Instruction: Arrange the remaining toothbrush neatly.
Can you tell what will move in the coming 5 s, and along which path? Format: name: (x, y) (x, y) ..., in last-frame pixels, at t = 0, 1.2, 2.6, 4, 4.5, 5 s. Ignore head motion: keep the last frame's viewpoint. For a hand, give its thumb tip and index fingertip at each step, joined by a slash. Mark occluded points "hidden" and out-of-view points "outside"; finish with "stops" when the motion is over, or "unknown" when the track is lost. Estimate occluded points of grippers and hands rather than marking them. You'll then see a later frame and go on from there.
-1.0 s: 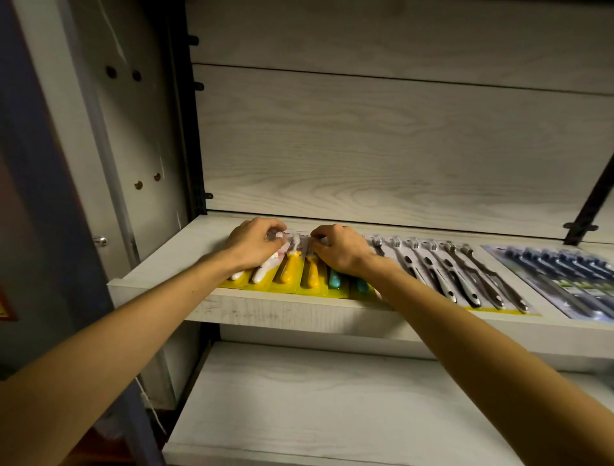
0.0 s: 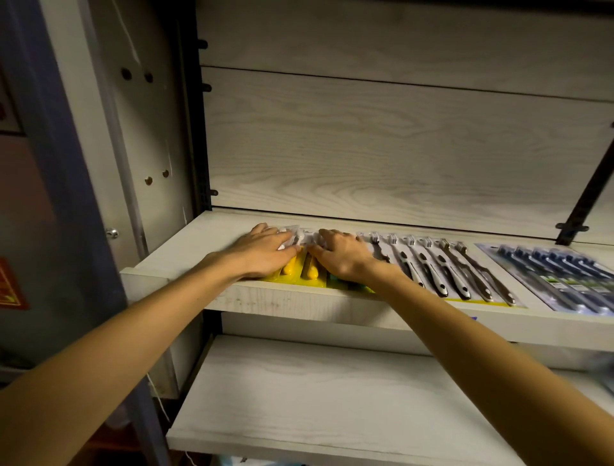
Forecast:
yellow pack of colorful toothbrushes: (301, 258) (295, 258) (280, 257) (281, 255) stops
left hand: (299, 243)/(296, 229) (300, 269)/(298, 242) (285, 273)/(286, 243) (281, 259)/(268, 235) (277, 266)/(272, 238) (315, 261)/(302, 226)
right hand: (309, 244)/(321, 246) (309, 261)/(312, 256) (293, 267)/(299, 249) (309, 257)/(319, 236) (300, 269)/(311, 244) (330, 249)/(343, 229)

